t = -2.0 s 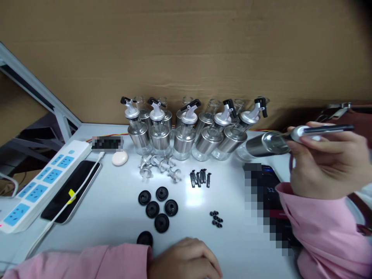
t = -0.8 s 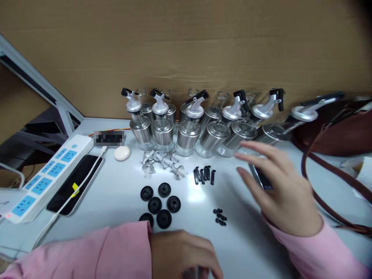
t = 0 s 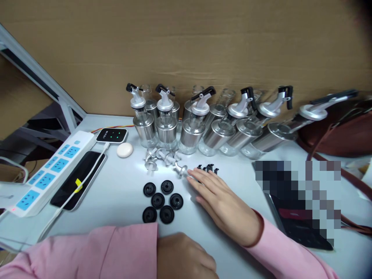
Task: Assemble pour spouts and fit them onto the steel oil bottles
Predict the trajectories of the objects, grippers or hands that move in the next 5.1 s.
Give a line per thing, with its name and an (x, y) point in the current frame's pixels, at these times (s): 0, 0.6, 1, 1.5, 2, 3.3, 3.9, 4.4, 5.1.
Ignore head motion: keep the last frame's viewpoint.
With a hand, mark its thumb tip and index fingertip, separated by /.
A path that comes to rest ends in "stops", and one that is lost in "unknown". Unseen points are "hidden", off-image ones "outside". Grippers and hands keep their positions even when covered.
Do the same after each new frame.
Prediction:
silver pour spout body: (181, 170) (192, 189) (202, 194) (200, 201) (209, 197) (202, 202) (199, 208) (210, 203) (208, 207)
left hand: outside (211, 273)/(219, 270) (213, 223)/(212, 221) (211, 209)/(211, 240) (210, 217)/(207, 233) (204, 206)/(210, 227) (209, 209)/(211, 237) (207, 216)/(210, 227) (208, 211)/(212, 233)
right hand: (199, 194)/(185, 180) (199, 195)/(192, 196) (214, 199)/(203, 203) (211, 207)/(200, 209) (213, 212)/(202, 213) (212, 211)/(210, 200) (209, 211)/(209, 206) (219, 197)/(219, 187) (222, 192)/(218, 194)

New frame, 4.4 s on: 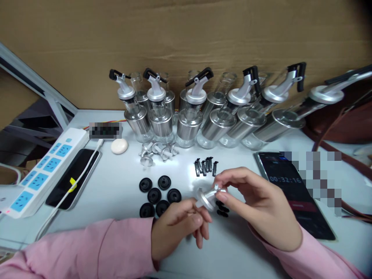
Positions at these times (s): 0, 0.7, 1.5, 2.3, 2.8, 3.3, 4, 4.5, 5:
small black spout tip cap: hidden hidden (213, 189) (219, 178) (214, 185) (214, 187) stops
left hand: (204, 213)/(208, 223) (205, 208)/(210, 229) (203, 202)/(209, 222) (202, 201)/(208, 221) (202, 203)/(208, 223) (204, 204)/(206, 226) (205, 204)/(207, 228) (206, 206)/(208, 230) (206, 205)/(209, 231)
right hand: (217, 193)/(217, 183) (220, 187)/(216, 189) (212, 190)/(208, 187) (222, 181)/(213, 176) (219, 187)/(216, 186) (217, 191)/(215, 185) (215, 183)/(204, 177) (211, 186)/(195, 190) (212, 185)/(198, 194)

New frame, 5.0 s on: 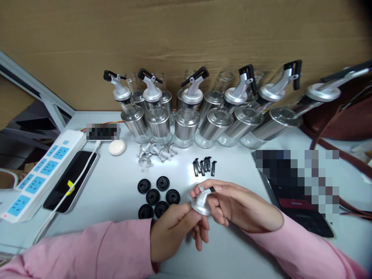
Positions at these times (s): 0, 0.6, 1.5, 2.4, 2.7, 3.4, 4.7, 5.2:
silver pour spout body: (201, 202) (202, 203) (202, 202) (217, 195) (216, 194) (215, 193) (208, 222) (221, 187)
small black spout tip cap: (212, 189) (212, 190) (211, 189) (227, 179) (227, 178) (225, 177) (210, 199) (233, 171)
black ribbed rubber stopper: (173, 197) (173, 197) (173, 197) (173, 197) (174, 198) (175, 202) (193, 225) (202, 184)
left hand: (204, 205)/(207, 231) (205, 207)/(206, 231) (204, 207)/(207, 230) (195, 228)/(204, 231) (195, 220)/(199, 225) (203, 228)/(204, 233) outside (204, 237)/(209, 228)
right hand: (210, 186)/(196, 195) (211, 186)/(198, 194) (203, 200)/(195, 200) (218, 187)/(208, 191) (216, 187)/(207, 190) (213, 187)/(204, 190) (204, 210)/(199, 218) (224, 176)/(211, 179)

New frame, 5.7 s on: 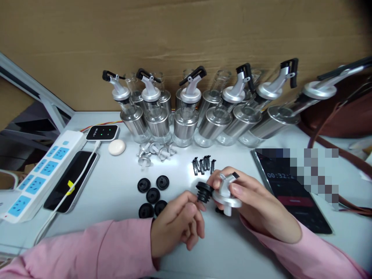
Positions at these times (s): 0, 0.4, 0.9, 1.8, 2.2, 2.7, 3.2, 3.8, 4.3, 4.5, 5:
silver pour spout body: (226, 196) (220, 200) (218, 200) (206, 194) (202, 191) (197, 188) (197, 188) (198, 188) (198, 190) (200, 191) (199, 195)
small black spout tip cap: (235, 175) (225, 179) (223, 181) (219, 181) (215, 177) (208, 176) (202, 175) (200, 175) (202, 177) (203, 177) (205, 178)
black ribbed rubber stopper: (203, 192) (199, 196) (198, 199) (202, 207) (199, 202) (196, 201) (196, 200) (198, 202) (200, 204) (200, 205) (199, 209)
left hand: (198, 201)/(200, 214) (197, 206)/(189, 199) (198, 209)/(190, 205) (196, 213)/(193, 202) (194, 210)/(192, 181) (193, 209)/(192, 184) (193, 207)/(191, 183) (197, 214)/(192, 187) (201, 218)/(194, 190) (201, 219)/(194, 191) (203, 222)/(198, 194)
right hand: (226, 182)/(215, 188) (218, 186)/(208, 194) (218, 186)/(208, 194) (206, 189)/(208, 194) (207, 188)/(209, 195) (200, 211)/(193, 187) (201, 206)/(195, 186) (204, 207)/(197, 188) (207, 210)/(197, 189) (208, 212)/(197, 190) (207, 214)/(198, 197)

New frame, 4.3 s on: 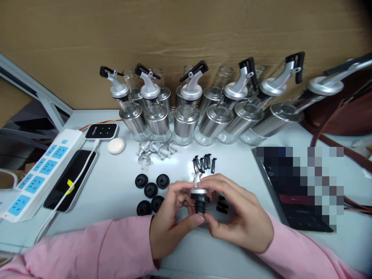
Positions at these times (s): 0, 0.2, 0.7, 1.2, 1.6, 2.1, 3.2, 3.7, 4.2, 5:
silver pour spout body: (199, 189) (200, 190) (200, 194) (201, 196) (201, 198) (201, 196) (201, 195) (195, 202) (197, 205) (199, 213)
black ribbed rubber stopper: (200, 203) (201, 204) (200, 208) (201, 209) (201, 209) (201, 208) (214, 200) (207, 201) (209, 206) (211, 215)
left hand: (202, 217)/(194, 189) (202, 218)/(194, 190) (204, 221)/(198, 193) (202, 218)/(199, 198) (200, 216)/(199, 199) (197, 216)/(200, 193) (191, 204)/(190, 183) (195, 203)/(195, 210) (199, 206)/(196, 221) (203, 215)/(197, 226)
right hand: (208, 209)/(197, 188) (209, 211)/(197, 189) (208, 213)/(199, 196) (208, 214)/(200, 200) (208, 213)/(200, 203) (208, 216)/(203, 198) (217, 195)/(204, 186) (212, 205)/(201, 194) (211, 209)/(205, 201) (223, 213)/(200, 205)

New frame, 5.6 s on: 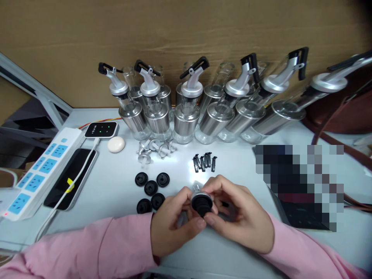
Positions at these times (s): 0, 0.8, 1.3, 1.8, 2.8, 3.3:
silver pour spout body: (200, 196) (202, 201) (198, 190) (197, 190) (198, 202) (199, 206)
black ribbed rubber stopper: (202, 206) (203, 211) (200, 201) (198, 199) (200, 213) (201, 217)
left hand: (208, 220)/(197, 217) (207, 219)/(198, 224) (198, 208)/(194, 193) (197, 210)/(192, 190) (195, 225)/(193, 205) (193, 228)/(195, 210)
right hand: (205, 214)/(205, 202) (207, 216)/(199, 204) (207, 208)/(195, 189) (207, 206)/(191, 189) (211, 220)/(204, 211) (212, 221)/(206, 215)

